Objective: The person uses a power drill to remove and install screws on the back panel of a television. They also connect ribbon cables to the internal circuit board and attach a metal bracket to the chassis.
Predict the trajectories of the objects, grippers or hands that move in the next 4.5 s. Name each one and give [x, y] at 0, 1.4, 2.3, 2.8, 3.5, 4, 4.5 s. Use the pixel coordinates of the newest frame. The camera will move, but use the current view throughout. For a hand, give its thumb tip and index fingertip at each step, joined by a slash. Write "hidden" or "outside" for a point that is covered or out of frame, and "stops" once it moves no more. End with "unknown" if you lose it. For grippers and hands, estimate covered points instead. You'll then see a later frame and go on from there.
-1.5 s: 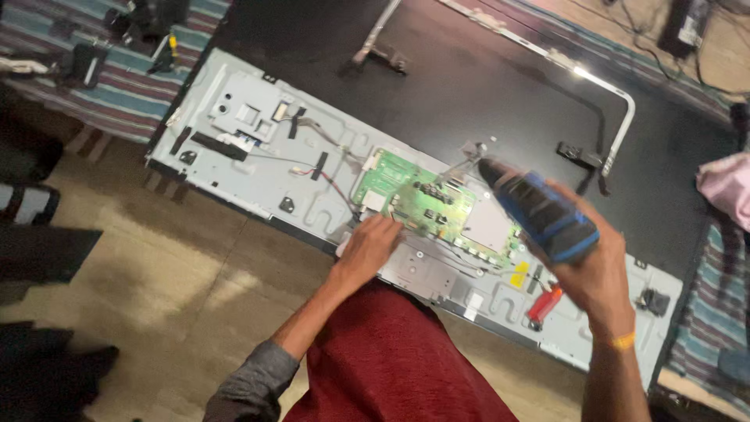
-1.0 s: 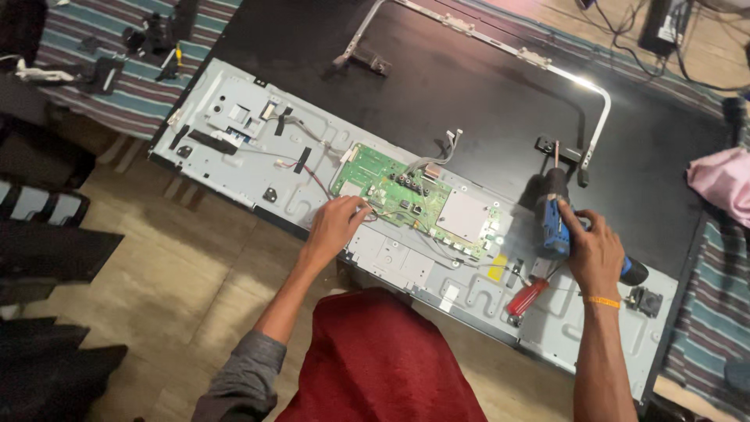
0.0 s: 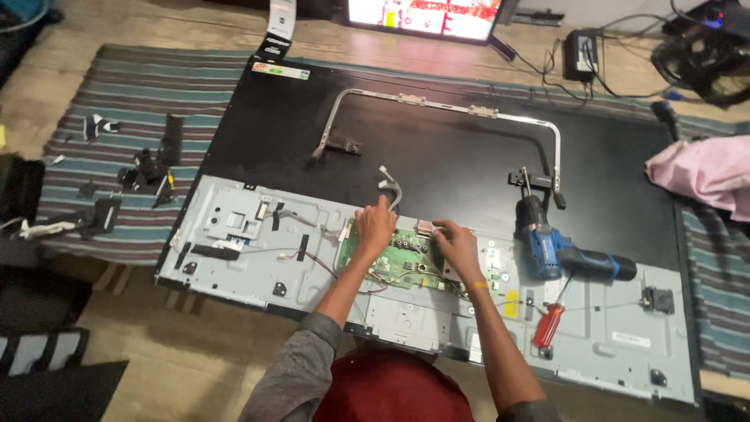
left hand: [394, 213]/[386, 206] [417, 231]/[411, 229] [419, 232]/[412, 230] [422, 233]/[415, 232] [420, 234]/[414, 233] [420, 232]/[415, 231] [425, 233]/[420, 229]

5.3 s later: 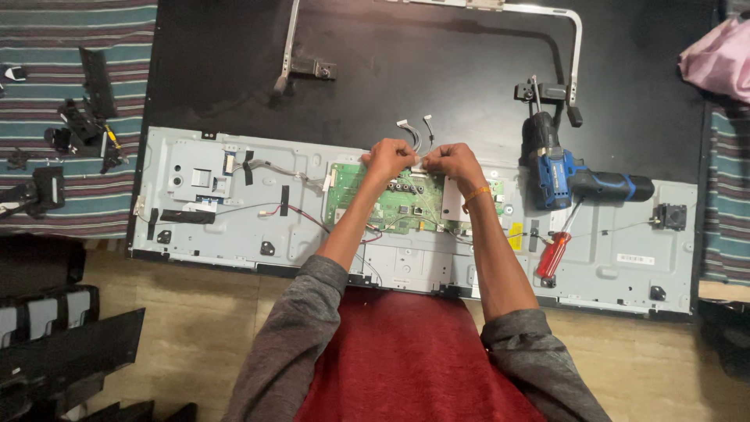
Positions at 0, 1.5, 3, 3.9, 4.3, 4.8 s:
grey cable bundle with white plugs: [422, 137] [422, 137] [403, 141] [413, 134] stops
thin red and black wire: [373, 238] [373, 238] [373, 238] [373, 238] [381, 236] [390, 235]
left hand: [418, 162]/[413, 158] [326, 182]/[326, 173] [362, 164]/[358, 157] [355, 167]/[354, 160] [367, 225]/[365, 211] [385, 236]/[387, 220]
right hand: [427, 163]/[427, 163] [434, 156]/[436, 156] [407, 135]/[413, 130] [480, 173]/[482, 166] [397, 236]/[403, 224] [389, 245]/[398, 245]

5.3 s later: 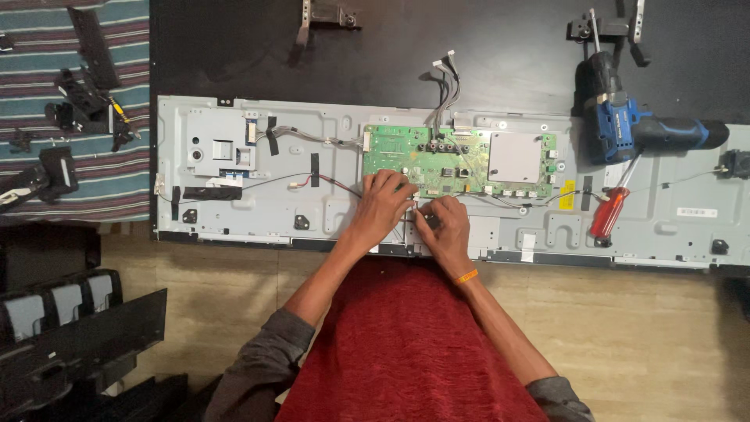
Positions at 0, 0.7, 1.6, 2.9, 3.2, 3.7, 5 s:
dark rectangular mounting bracket: [59, 170] [59, 170] [59, 170] [59, 170] [59, 170] [107, 196] [333, 235]
thin red and black wire: [416, 203] [419, 201] [418, 208] [408, 225] stops
left hand: [412, 204]/[415, 189] [414, 205]/[418, 191] [401, 204]/[399, 191] [288, 229]/[280, 224] [118, 209]/[119, 223] [122, 210]/[137, 210] [344, 250]/[339, 208]
right hand: [418, 214]/[425, 213] [419, 211]/[425, 209] [430, 207]/[433, 205] [426, 216]/[428, 208] [373, 219]/[374, 211] [226, 250]/[224, 243] [366, 256]/[360, 244]

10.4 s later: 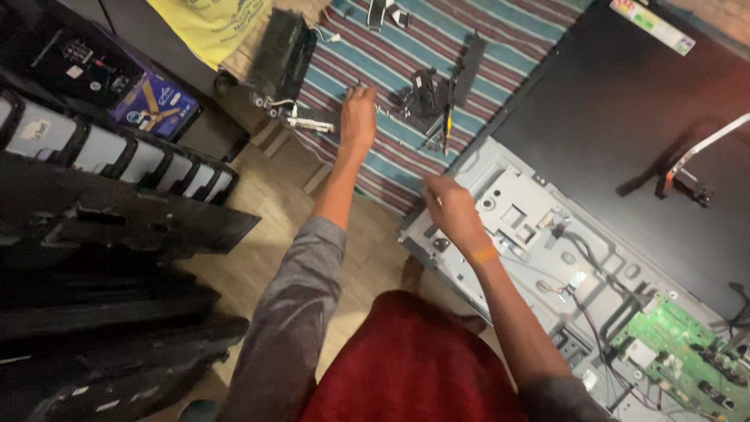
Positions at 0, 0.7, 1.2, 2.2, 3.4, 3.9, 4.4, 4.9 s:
handful of small screws: [382, 111] [381, 110] [356, 106] [377, 186] [551, 286] [537, 338] [558, 336] [525, 303]
left hand: [369, 100]/[375, 89] [376, 109]/[373, 107] [349, 90]/[357, 89] [366, 172]/[375, 171] [553, 269]/[558, 271] [537, 318]/[543, 315] [555, 314]/[563, 310] [528, 281]/[539, 283]
right hand: [427, 194]/[425, 183] [390, 145]/[387, 122] [380, 142]/[373, 119] [396, 170]/[392, 156] outside outside unknown

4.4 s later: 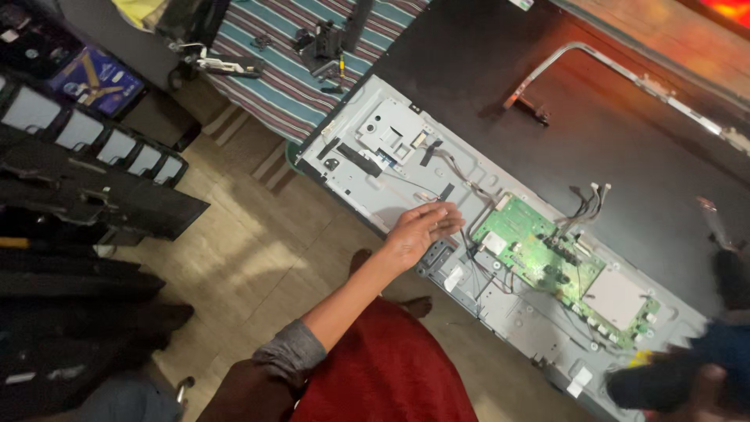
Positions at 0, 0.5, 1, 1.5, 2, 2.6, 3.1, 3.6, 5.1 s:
blue and black cordless drill: [620, 330] [512, 330] [493, 316] [482, 326] [506, 311] [484, 297] [475, 253] [477, 252] [478, 329]
handful of small screws: [436, 226] [408, 201] [409, 200] [412, 208] [402, 202] [398, 197] [397, 194] [400, 188] hidden
left hand: [440, 212]/[449, 210] [415, 185]/[427, 188] [422, 185]/[432, 188] [427, 194]/[436, 199] [407, 191]/[415, 192] [400, 189]/[411, 186] [403, 182]/[414, 183] [410, 178]/[419, 180] [427, 266]/[428, 279]

